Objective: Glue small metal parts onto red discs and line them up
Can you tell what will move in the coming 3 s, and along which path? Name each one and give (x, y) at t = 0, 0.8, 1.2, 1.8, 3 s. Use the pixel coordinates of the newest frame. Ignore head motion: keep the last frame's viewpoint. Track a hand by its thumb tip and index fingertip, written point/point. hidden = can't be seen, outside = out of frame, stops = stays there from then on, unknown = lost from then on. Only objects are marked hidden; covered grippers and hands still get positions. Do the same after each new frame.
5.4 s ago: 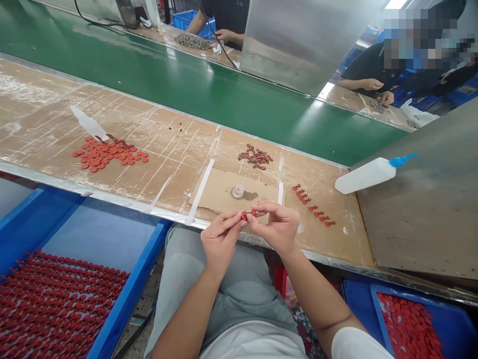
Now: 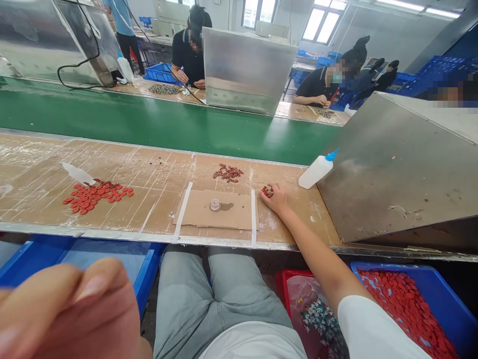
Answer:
right hand: (262, 192)/(268, 186) (264, 189)/(267, 191) (267, 189)/(269, 193) (267, 188)/(268, 192) (274, 181)/(274, 186)

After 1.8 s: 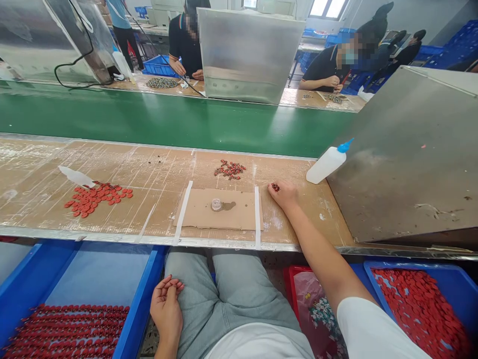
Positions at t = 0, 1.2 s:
right hand: (271, 185)/(273, 189) (279, 177)/(279, 182)

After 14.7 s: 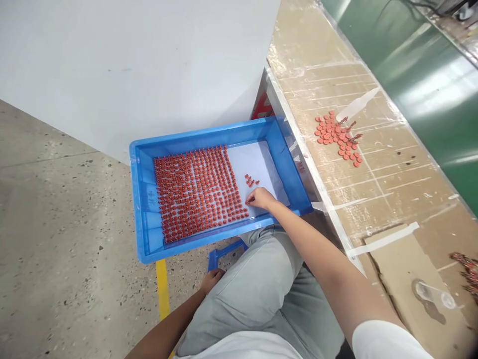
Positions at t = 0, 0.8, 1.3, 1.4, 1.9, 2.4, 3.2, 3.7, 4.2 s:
red disc with metal clip: hidden hidden hidden hidden (252, 183) (248, 196) (245, 199) stops
red disc with metal clip: hidden hidden hidden hidden hidden (256, 182) (256, 182) (256, 181) (250, 193)
right hand: (250, 204)/(247, 203) (248, 206)/(245, 204) (249, 207)/(246, 203) (254, 200)/(253, 196) (249, 186)/(252, 185) (249, 200)/(246, 198) (250, 201)/(247, 198) (252, 183)/(256, 183) (252, 196)/(248, 193)

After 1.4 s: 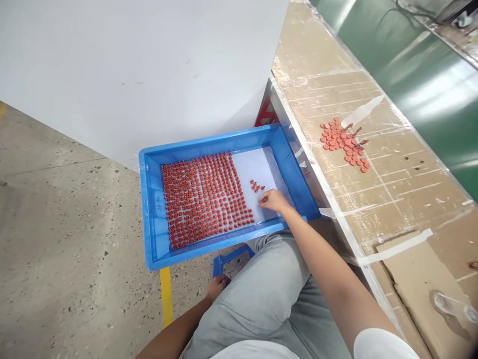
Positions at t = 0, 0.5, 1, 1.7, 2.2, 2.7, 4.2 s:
red disc with metal clip: hidden (258, 188) (254, 201) (250, 204) stops
red disc with metal clip: hidden hidden (261, 187) (261, 187) (262, 186) (256, 198) (248, 201)
right hand: (259, 205)/(258, 201) (254, 191)/(257, 190) (254, 205)/(252, 203) (255, 206)/(253, 203) (258, 188)/(261, 188) (257, 201)/(254, 198) (264, 190)/(264, 182)

